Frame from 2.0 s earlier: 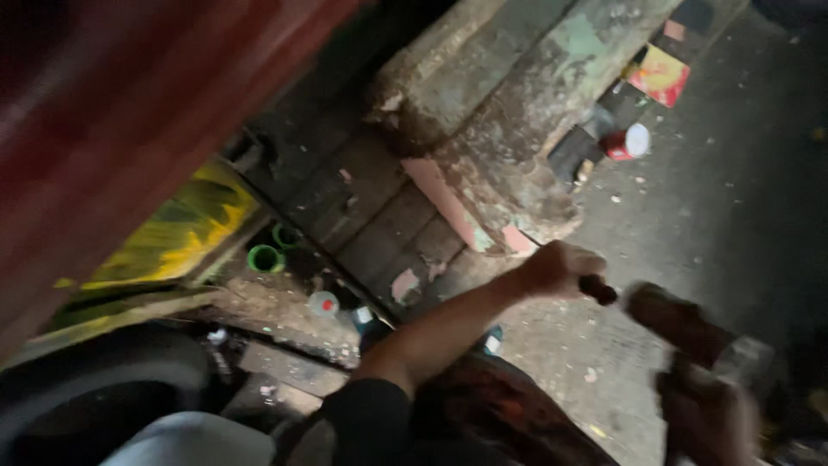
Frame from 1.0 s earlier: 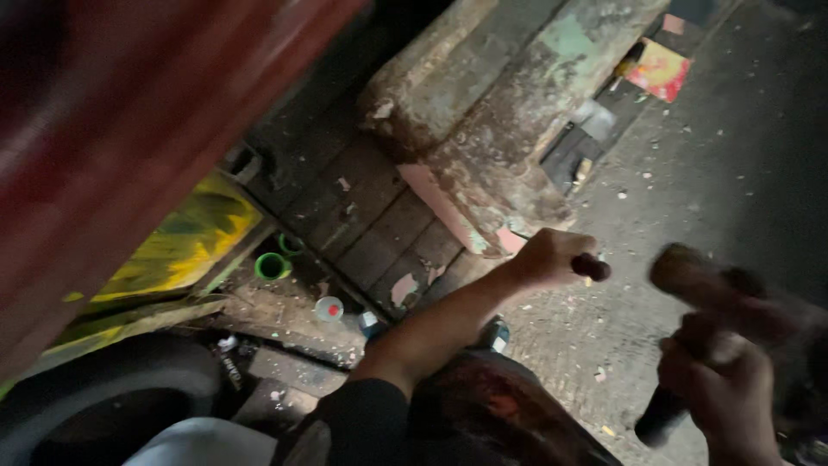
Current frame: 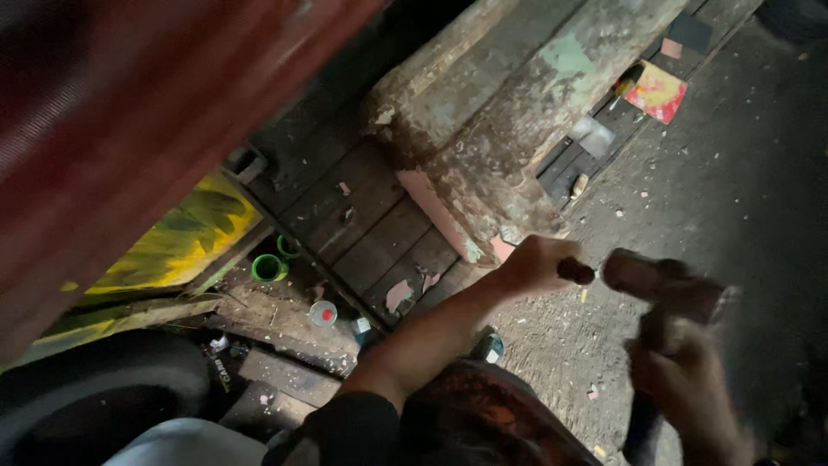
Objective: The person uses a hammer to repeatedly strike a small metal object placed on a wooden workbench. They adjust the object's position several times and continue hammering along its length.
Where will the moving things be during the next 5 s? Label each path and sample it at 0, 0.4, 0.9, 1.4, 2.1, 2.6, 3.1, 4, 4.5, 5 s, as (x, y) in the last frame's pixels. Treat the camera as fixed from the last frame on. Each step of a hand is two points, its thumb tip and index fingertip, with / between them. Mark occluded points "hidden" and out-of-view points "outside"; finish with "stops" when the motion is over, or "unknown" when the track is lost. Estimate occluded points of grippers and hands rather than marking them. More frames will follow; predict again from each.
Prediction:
heavy hammer with black grip: (664, 311) (644, 315) (725, 312) (726, 307) (720, 275) (727, 256) (754, 295) (698, 272) (728, 246) (707, 129)
chisel with dark red handle: (571, 269) (567, 264) (530, 240) (512, 212) (545, 232) (503, 210) (526, 232) (531, 231) (586, 135) (603, 75)
left hand: (590, 272)/(574, 269) (586, 271)/(572, 268) (554, 240)/(548, 248) (535, 208)/(518, 220) (567, 237)/(558, 240) (525, 207)/(520, 199) (555, 231)/(532, 239) (549, 226)/(537, 228) (614, 129)/(604, 133) (621, 87)/(599, 88)
right hand: (638, 353)/(647, 346) (627, 359)/(638, 347) (668, 337)/(680, 320) (667, 330)/(677, 320) (666, 289)/(672, 272) (676, 289)/(686, 281) (685, 294)/(697, 251) (686, 296)/(693, 298) (710, 276)/(713, 271) (695, 156)/(695, 147)

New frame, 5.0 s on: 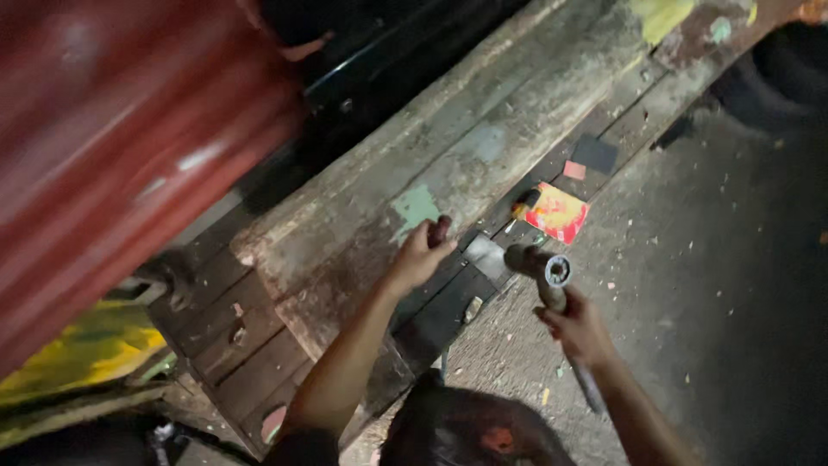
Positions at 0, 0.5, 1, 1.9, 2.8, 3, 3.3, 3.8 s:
heavy hammer with black grip: (550, 282) (605, 231) (693, 204) (713, 95) outside outside outside outside
chisel with dark red handle: (439, 232) (525, 209) (599, 186) (674, 49) outside outside outside outside
left hand: (454, 244)/(438, 242) (535, 222)/(529, 208) (611, 192)/(603, 184) (685, 57)/(684, 51) outside outside outside outside
right hand: (538, 310)/(543, 299) (606, 257)/(621, 242) (700, 224)/(704, 214) (723, 107)/(720, 98) outside outside outside outside

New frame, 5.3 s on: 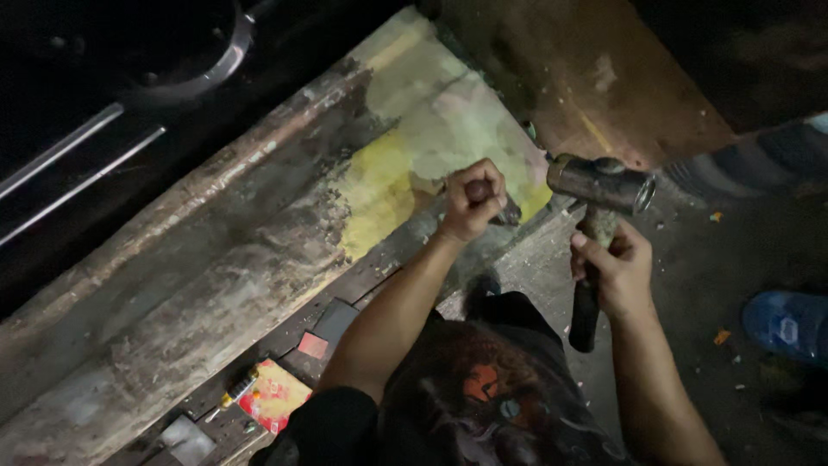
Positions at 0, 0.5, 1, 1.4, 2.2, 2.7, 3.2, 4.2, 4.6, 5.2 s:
heavy hammer with black grip: (599, 211) (650, 177) (681, 170) (705, 143) (801, 150) (732, 164) (630, 174) (607, 128) (581, 147) (561, 168)
chisel with dark red handle: (477, 192) (522, 153) (567, 146) (601, 151) (610, 150) (499, 159) (404, 157) (466, 152) (474, 156) (476, 168)
left hand: (501, 198)/(492, 195) (556, 152)/(541, 150) (589, 145)/(583, 138) (631, 157)/(627, 127) (628, 161)/(614, 139) (533, 148)/(519, 149) (434, 141)/(420, 147) (490, 153)/(475, 148) (495, 156)/(482, 149) (495, 177)/(483, 165)
right hand: (576, 237)/(583, 234) (627, 205)/(634, 203) (669, 198)/(675, 185) (700, 185)/(705, 161) (768, 180)/(766, 157) (714, 200)/(712, 196) (619, 207)/(615, 195) (589, 180)/(597, 153) (568, 191)/(572, 165) (553, 217)/(563, 185)

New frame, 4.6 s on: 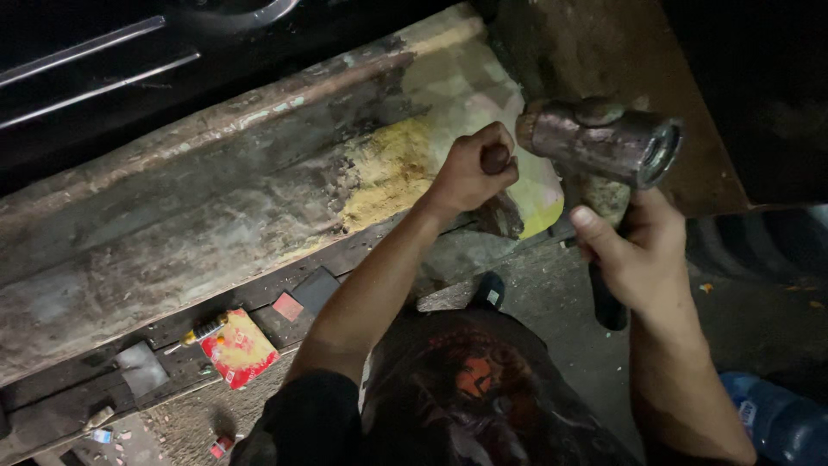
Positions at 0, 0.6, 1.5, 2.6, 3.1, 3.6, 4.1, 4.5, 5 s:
heavy hammer with black grip: (600, 172) (575, 189) (554, 205) (393, 153) (384, 160) (447, 170) (460, 172) (561, 218) (630, 266)
chisel with dark red handle: (494, 159) (493, 171) (343, 151) (296, 137) (345, 181) (327, 147) (301, 91) (417, 126) (497, 185)
left hand: (515, 165)/(504, 154) (509, 185)/(500, 171) (375, 144)/(361, 142) (319, 133)/(308, 128) (361, 175)/(359, 164) (349, 139)/(341, 140) (328, 88)/(316, 87) (455, 131)/(431, 137) (528, 194)/(512, 194)
right hand: (577, 212)/(587, 189) (555, 234)/(573, 206) (539, 235)/(538, 219) (386, 185)/(394, 171) (376, 188)/(385, 171) (439, 195)/(444, 188) (454, 195)/(455, 186) (544, 238)/(545, 235) (610, 287)/(607, 277)

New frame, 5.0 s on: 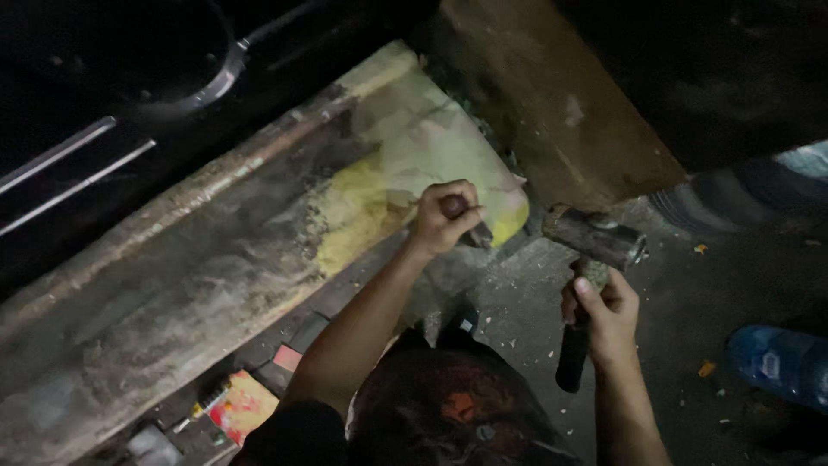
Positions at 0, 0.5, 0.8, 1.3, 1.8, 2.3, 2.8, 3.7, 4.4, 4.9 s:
heavy hammer with black grip: (593, 256) (592, 266) (590, 269) (578, 298) (604, 305) (628, 273) (717, 238) (664, 306) (647, 335) (636, 306)
chisel with dark red handle: (452, 206) (445, 224) (458, 221) (483, 214) (483, 219) (538, 173) (575, 190) (543, 308) (563, 290) (518, 309)
left hand: (482, 209)/(467, 212) (475, 227)/(464, 232) (486, 229)/(473, 231) (505, 233)/(489, 230) (506, 235)/(489, 231) (567, 185)/(550, 182) (590, 206)/(586, 194) (545, 312)/(549, 303) (571, 290)/(571, 285) (527, 311)/(520, 299)
right hand: (579, 280)/(575, 271) (585, 289)/(579, 278) (579, 291)/(576, 282) (564, 315)/(565, 312) (589, 325)/(588, 316) (611, 293)/(609, 288) (693, 254)/(688, 244) (660, 324)/(654, 324) (636, 351)/(635, 339) (636, 329)/(630, 326)

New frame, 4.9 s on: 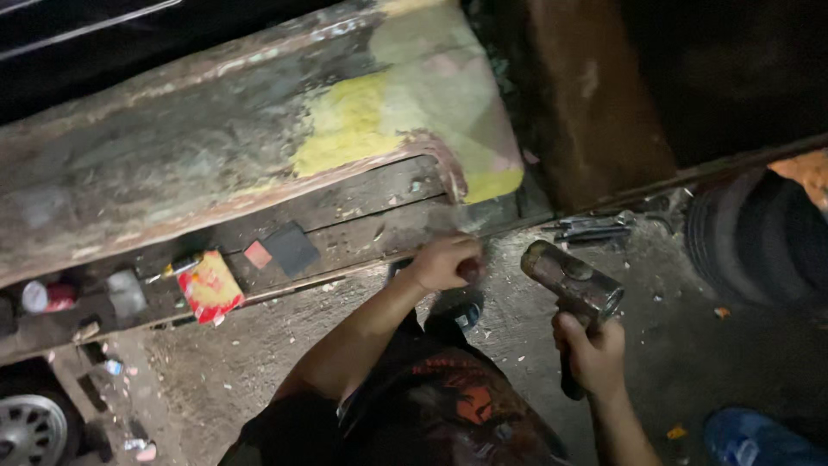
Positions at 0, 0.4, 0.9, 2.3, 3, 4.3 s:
heavy hammer with black grip: (576, 296) (527, 270) (428, 264) (446, 240) (438, 259) (456, 258)
chisel with dark red handle: (467, 269) (419, 266) (347, 253) (366, 239) (370, 233) (374, 240)
left hand: (476, 274)/(472, 260) (430, 266)/(424, 255) (352, 259)/(350, 245) (372, 241)/(368, 234) (378, 236)/(373, 224) (379, 239)/(369, 235)
right hand: (565, 317)/(563, 315) (517, 289)/(518, 288) (420, 285)/(428, 280) (441, 262)/(447, 255) (427, 274)/(436, 270) (445, 273)/(455, 270)

